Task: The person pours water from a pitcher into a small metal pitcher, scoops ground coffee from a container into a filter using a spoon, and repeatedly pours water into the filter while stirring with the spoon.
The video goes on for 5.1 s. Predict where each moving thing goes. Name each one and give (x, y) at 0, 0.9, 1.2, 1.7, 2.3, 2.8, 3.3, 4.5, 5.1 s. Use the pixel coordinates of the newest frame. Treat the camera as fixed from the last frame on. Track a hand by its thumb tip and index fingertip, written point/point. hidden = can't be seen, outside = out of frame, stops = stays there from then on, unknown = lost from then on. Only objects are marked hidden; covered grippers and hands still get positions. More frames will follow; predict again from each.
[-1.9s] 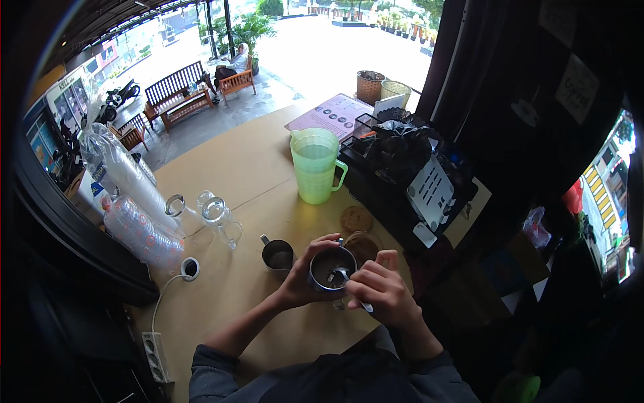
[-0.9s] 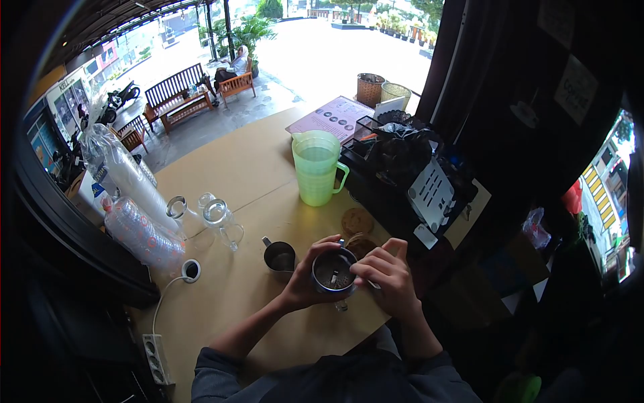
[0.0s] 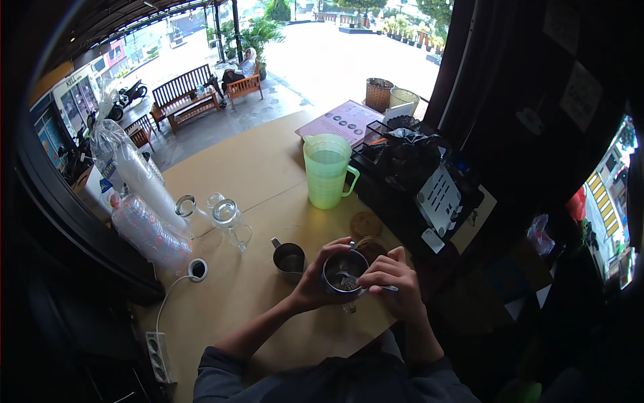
metal spoon: (366, 283) (368, 271) (358, 287) (367, 274) (368, 273) (369, 270) (370, 270) (369, 272) (380, 262)
small metal pitcher: (289, 259) (289, 259) (289, 259) (289, 259) (289, 259) (289, 261) (307, 243) (337, 243) (336, 242)
left hand: (357, 296)/(349, 246) (357, 298)/(346, 245) (358, 298)/(347, 244) (359, 297)/(346, 245) (271, 219)/(277, 226) (282, 235)/(279, 247) (289, 199)/(274, 213) (326, 188)/(306, 213) (324, 190)/(302, 215)
right hand: (356, 291)/(359, 284) (360, 277)/(363, 271) (348, 302)/(354, 290) (358, 289)/(362, 276) (364, 282)/(364, 273) (361, 280)/(365, 272) (361, 276)/(365, 271) (360, 279)/(364, 273) (408, 252)/(390, 258)

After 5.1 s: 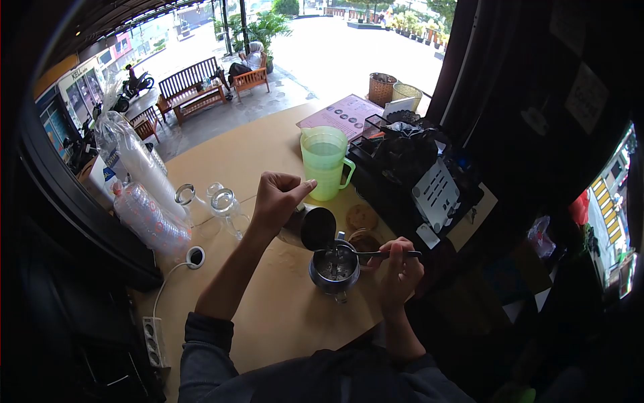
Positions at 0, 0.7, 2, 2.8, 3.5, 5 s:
metal spoon: (367, 254) (355, 265) (348, 274) (355, 272) (355, 266) (346, 276)
small metal pitcher: (311, 228) (286, 233) (278, 246) stops
left hand: (314, 180)/(292, 204) (284, 194)/(268, 207) (279, 220)/(272, 231) stops
right hand: (396, 244)/(379, 250) (347, 275)/(353, 265) (343, 291)/(345, 275) (351, 286)/(351, 272) (344, 281)/(351, 269) (338, 292)/(347, 280)

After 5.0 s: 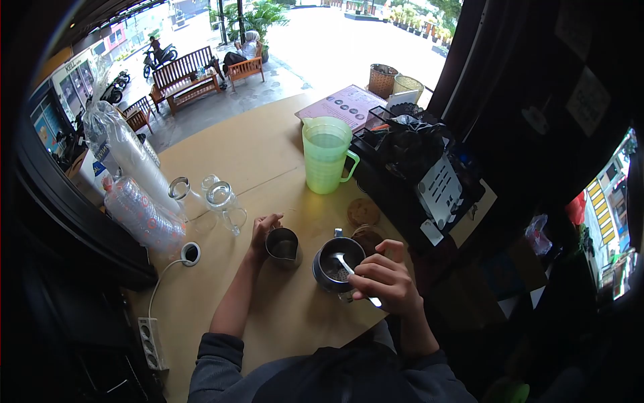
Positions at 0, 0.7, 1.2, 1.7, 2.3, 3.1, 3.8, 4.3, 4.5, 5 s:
metal spoon: (355, 277) (367, 273) (359, 274) (368, 271) (373, 261) (374, 256) (361, 272) (367, 269) (370, 266) (366, 272)
small metal pitcher: (282, 246) (284, 245) (283, 245) (285, 246) (284, 247) (285, 247) (290, 237) (311, 245) (323, 246) (338, 247)
left hand: (280, 213)/(269, 228) (279, 213)/(268, 229) (280, 215)/(273, 229) (279, 214)/(268, 228) (279, 214)/(268, 229) (280, 214)/(271, 229) (274, 190)/(261, 209) (293, 180)/(278, 205) (302, 178)/(290, 204) (315, 177)/(285, 209)
right hand: (347, 294)/(356, 282) (358, 293)/(364, 278) (355, 291)/(357, 275) (358, 286)/(363, 272) (370, 252)/(375, 260) (371, 246)/(373, 255) (348, 270)/(359, 268) (360, 276)/(364, 268) (361, 273)/(370, 268) (357, 280)/(361, 271)

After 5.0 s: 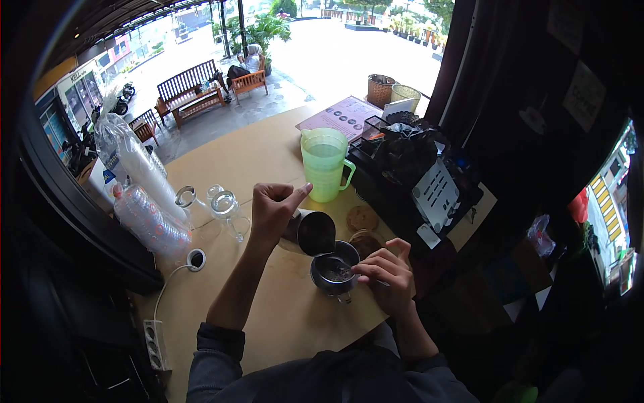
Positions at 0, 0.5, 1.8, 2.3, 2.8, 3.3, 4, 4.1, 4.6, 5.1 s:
metal spoon: (358, 271) (357, 270) (360, 268) (357, 270) (361, 276) (360, 276) (367, 281) (376, 278) (393, 260) (402, 249)
small metal pitcher: (310, 232) (311, 229) (291, 246) (290, 241) stops
left hand: (309, 184)/(282, 212) (312, 181)/(289, 212) (288, 226)/(288, 223) (281, 210)/(270, 214) (330, 249)/(346, 242) (333, 244)/(340, 247) (330, 243)/(336, 238) stops
right hand: (349, 279)/(354, 270) (350, 277)/(354, 269) (353, 278)/(356, 268) (349, 280)/(354, 271) (350, 284)/(354, 275) (350, 286)/(355, 277) (360, 297)/(362, 281) (379, 299)/(373, 281) (429, 271)/(417, 263) (428, 258)/(417, 256)

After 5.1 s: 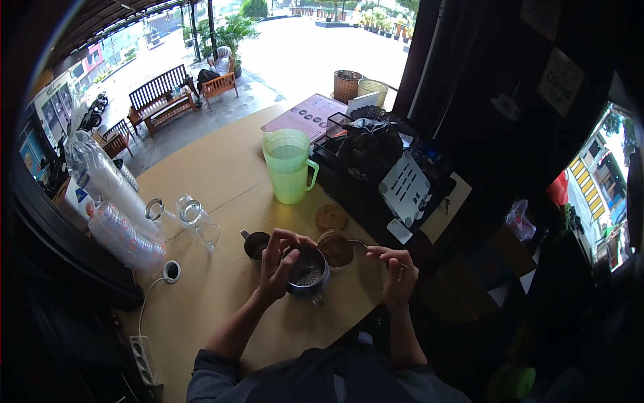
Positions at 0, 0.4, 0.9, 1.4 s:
metal spoon: (368, 248) (359, 258) (352, 259) (354, 253)
right hand: (396, 257)/(386, 254) (371, 255)/(365, 258) (355, 256)/(356, 258) (382, 231)/(371, 244)

